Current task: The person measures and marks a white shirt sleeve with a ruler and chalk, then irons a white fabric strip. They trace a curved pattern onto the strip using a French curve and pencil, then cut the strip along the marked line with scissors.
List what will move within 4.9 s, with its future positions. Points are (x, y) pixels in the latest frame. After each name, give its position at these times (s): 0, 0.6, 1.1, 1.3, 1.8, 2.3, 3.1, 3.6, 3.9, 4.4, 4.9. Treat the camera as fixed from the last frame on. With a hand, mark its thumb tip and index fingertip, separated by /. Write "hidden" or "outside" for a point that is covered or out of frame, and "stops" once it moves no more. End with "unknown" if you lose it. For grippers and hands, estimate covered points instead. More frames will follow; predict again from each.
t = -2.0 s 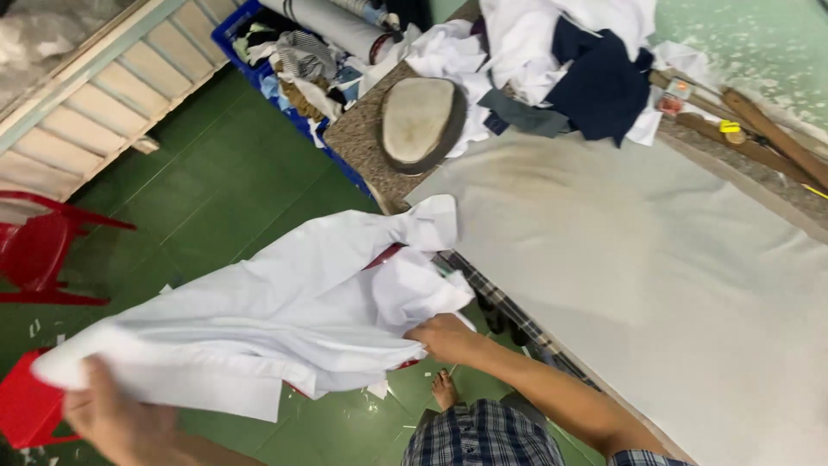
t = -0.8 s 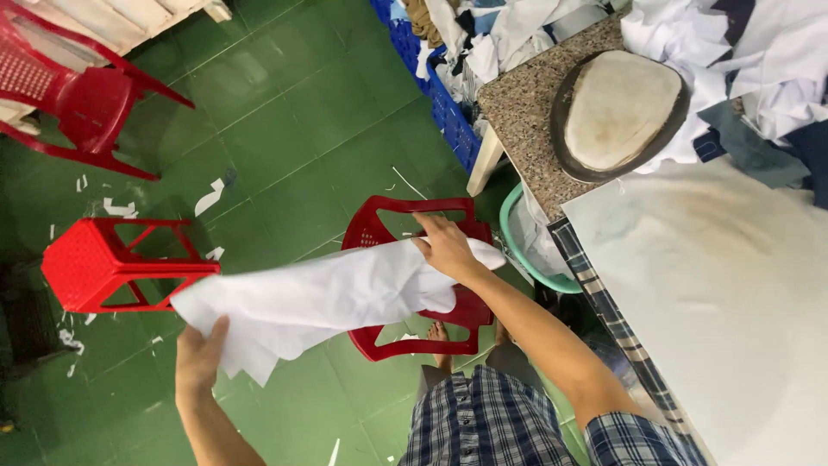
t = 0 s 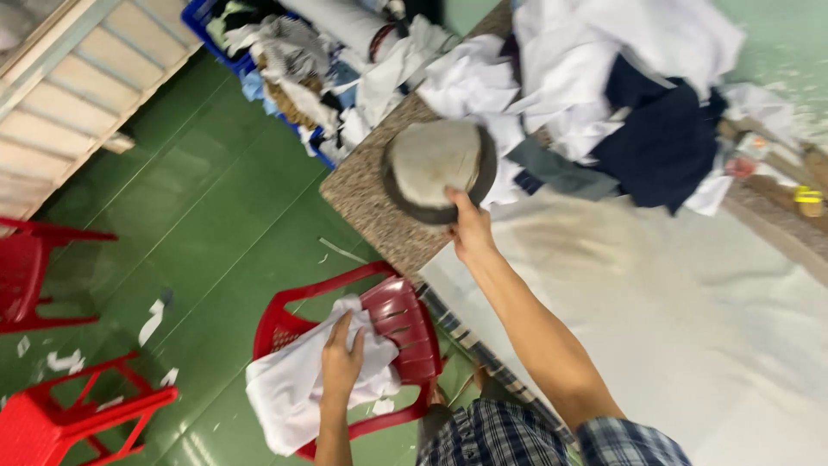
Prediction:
white shirt: (314, 373) (375, 356) stops
round padded pressing cushion: (439, 168) (590, 297) (601, 294) (601, 294) (601, 294) (596, 291) (502, 178) stops
bunch of white fabric scraps: (468, 80) (462, 144) (457, 202) (436, 213) (230, 177) (413, 61) hidden hidden hidden hidden hidden
white fabric piece with a long strip: hidden hidden hidden hidden hidden hidden hidden (445, 287) (455, 258) (327, 440) (771, 413)
left hand: (363, 332)/(351, 312) (478, 85)/(444, 28) (439, 216)/(449, 198) (459, 264)/(428, 208) (329, 218)/(317, 193) (421, 144)/(416, 126) (410, 362)/(388, 336) (400, 380)/(396, 364) (399, 364)/(397, 350) (369, 371)/(378, 362) (578, 333)/(574, 340)
right hand: (447, 191)/(452, 201) (637, 333)/(640, 352) (460, 212)/(463, 179) (428, 239)/(431, 220) (481, 233)/(497, 201) (629, 309)/(684, 319) (512, 270)/(510, 269) (463, 330)/(474, 314) (466, 265)/(482, 257) outside outside

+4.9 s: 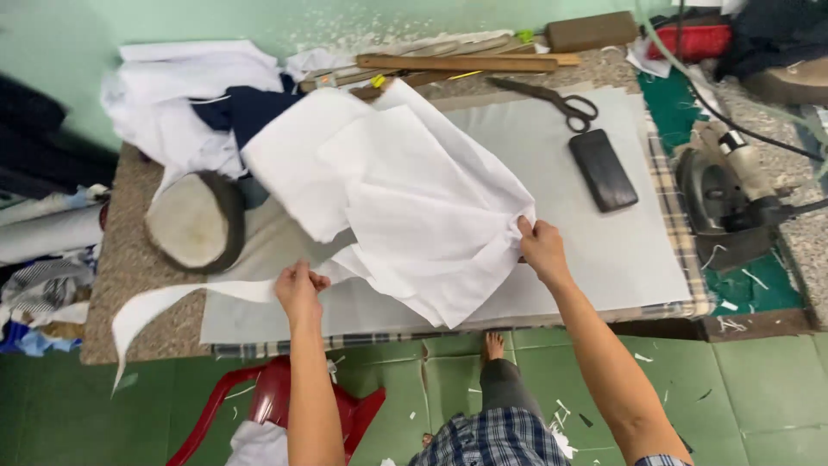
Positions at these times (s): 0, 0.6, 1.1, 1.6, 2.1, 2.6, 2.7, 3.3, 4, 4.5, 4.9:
white fabric piece with a long strip: (408, 201) (459, 184) (504, 119) (306, 89) (333, 139) (354, 161) (359, 158) (250, 352) (258, 286) (290, 261) (256, 272)
black rectangular weight: (603, 170) (603, 170) (603, 170) (603, 170) (603, 170) (603, 170) (603, 170) (603, 170) (603, 170) (602, 153) (325, 235)
left hand: (299, 268)/(303, 274) (409, 242)/(384, 220) (420, 244)/(422, 250) (395, 189)/(394, 178) (305, 213)/(311, 213) (438, 207)/(454, 183) (432, 179)/(440, 172) outside (196, 238)/(190, 235) (321, 218)/(310, 199) (285, 247)/(285, 229)
right hand: (529, 217)/(536, 232) (439, 280)/(447, 240) (615, 124)/(613, 124) (403, 232)/(409, 178) (530, 221)/(526, 207) (559, 267)/(558, 259) (571, 266)/(568, 259) (382, 264)/(369, 261) (523, 256)/(531, 255) (585, 181)/(611, 157) (332, 271)/(333, 239)

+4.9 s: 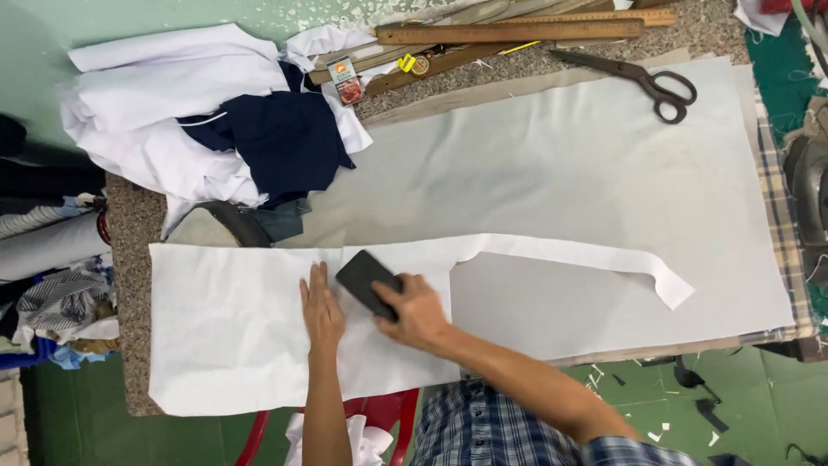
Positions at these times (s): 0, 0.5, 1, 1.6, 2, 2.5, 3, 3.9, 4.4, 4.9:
black rectangular weight: (373, 285) (351, 304) stops
steam iron: (811, 188) (811, 188) (811, 188) (811, 188) outside (739, 191) (428, 258) (687, 231) outside outside
left hand: (324, 291)/(319, 265) (330, 310)/(301, 282) (408, 290)/(384, 271) (661, 256)/(632, 219) (747, 348)/(757, 318) (442, 341)/(415, 331) (399, 364)/(365, 358) (540, 255)/(511, 223) (548, 253)/(519, 220) (546, 252)/(519, 223)
right hand: (382, 317)/(379, 281) (609, 273)/(622, 246) (608, 249)/(618, 220) outside outside (740, 195)/(768, 170) (384, 274)/(402, 253) (683, 207)/(705, 210) outside outside

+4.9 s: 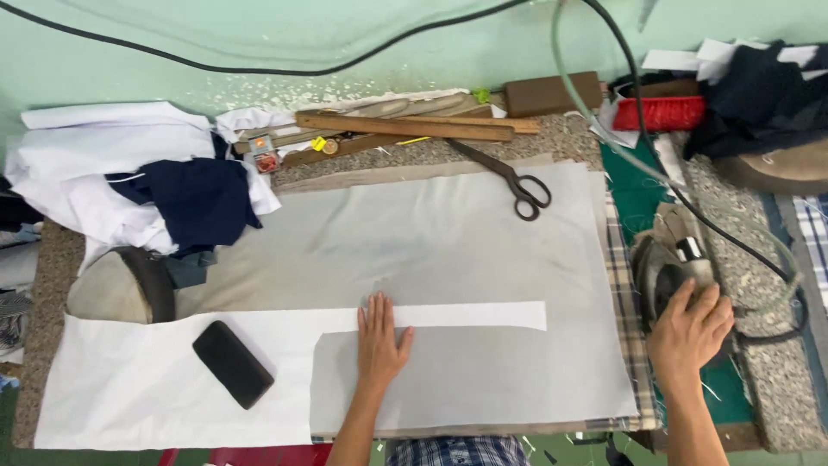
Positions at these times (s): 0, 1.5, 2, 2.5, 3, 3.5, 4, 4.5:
long beige rounded template: (395, 106) (399, 114) (351, 136) (360, 285) (414, 325) (426, 315) stops
yellow and black pencil: (413, 140) hidden (412, 167) (418, 368) (596, 320) (547, 328) (536, 320) (539, 320)
left hand: (411, 329)/(388, 301) (333, 237)/(310, 222) (331, 239)/(312, 225) (370, 285)/(365, 271) (414, 335)/(417, 310) (423, 323)/(425, 305) (395, 337)/(378, 309) (393, 339)/(377, 315)
right hand: (664, 310)/(684, 279) (400, 125)/(403, 122) (405, 178)/(410, 170) (434, 368)/(427, 346) (605, 329)/(601, 310) (528, 328)/(537, 323) (513, 322)/(524, 313) (516, 323)/(526, 308)

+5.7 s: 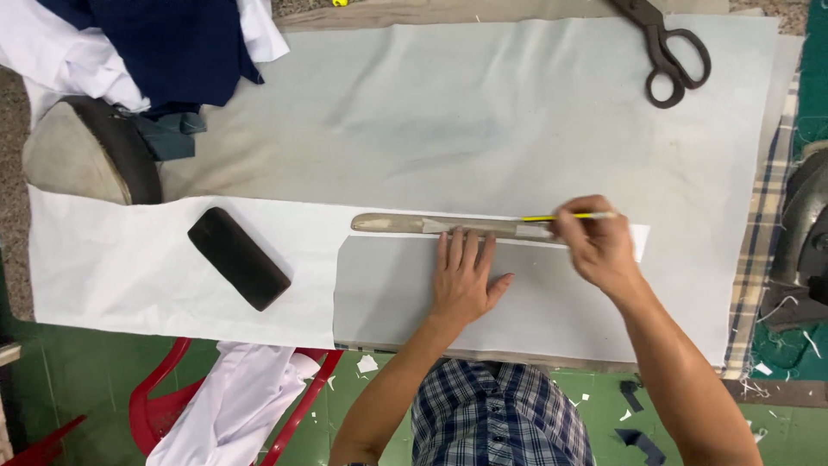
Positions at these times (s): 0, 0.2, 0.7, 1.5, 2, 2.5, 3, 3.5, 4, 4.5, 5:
black rectangular weight: (239, 258) (239, 258) (239, 258) (239, 258) (239, 258) (239, 258) (239, 258) (239, 258) (239, 258) (232, 259) (246, 295)
yellow and black pencil: (567, 216) (477, 209) (469, 218) (579, 221) (650, 255) (579, 290) (669, 281) (762, 271) (601, 97) (540, 63) (478, 29)
wooden ruler: outside outside outside outside outside outside outside outside outside outside (415, 35)
left hand: (514, 274)/(492, 235) (513, 275)/(493, 234) (522, 270)/(505, 234) (621, 281)/(614, 251) (610, 276)/(619, 246) (567, 230)/(615, 247) (564, 226)/(615, 246) (557, 223)/(617, 247) (509, 232)/(533, 204) (267, 262)/(219, 266) (271, 301)/(233, 292)
right hand: (563, 218)/(561, 211) (473, 213)/(474, 206) (466, 220)/(473, 220) (570, 227)/(569, 223) (645, 262)/(652, 264) (578, 289)/(572, 285) (449, 257)/(457, 275) (749, 269)/(753, 266) (604, 95)/(595, 87) outside (471, 44)/(476, 22)

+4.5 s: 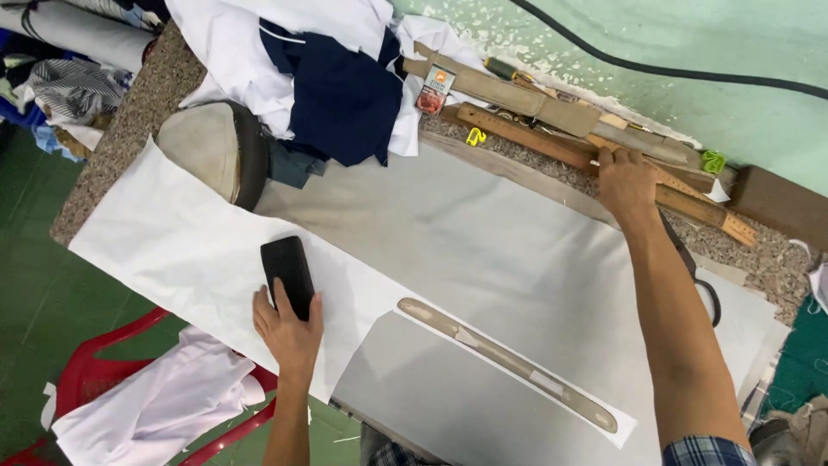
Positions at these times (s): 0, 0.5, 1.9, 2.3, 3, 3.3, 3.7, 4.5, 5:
black rectangular weight: (288, 277) (279, 311) (268, 310) stops
yellow and black pencil: (605, 251) (571, 208) (427, 317) (407, 337) (392, 322) (420, 370) (553, 444) (609, 439) (606, 438)
wooden ruler: (591, 164) (535, 200) (273, 225) (274, 224) (275, 225) (278, 222) (360, 166) stops
left hand: (318, 294)/(280, 281) (297, 326)/(272, 305) (333, 264)/(347, 255) (335, 263)/(351, 254) (334, 263)/(349, 256) (338, 255)/(354, 248) (430, 298)/(440, 280) (452, 356)/(443, 317) (450, 352)/(438, 313)
right hand: (599, 181)/(608, 154) (561, 214)/(572, 203) (412, 299)/(432, 299) (411, 311)/(419, 301) (388, 308)/(389, 305) (420, 349)/(420, 346) (544, 425)/(557, 419) (584, 422)/(622, 421) (581, 425)/(614, 418)

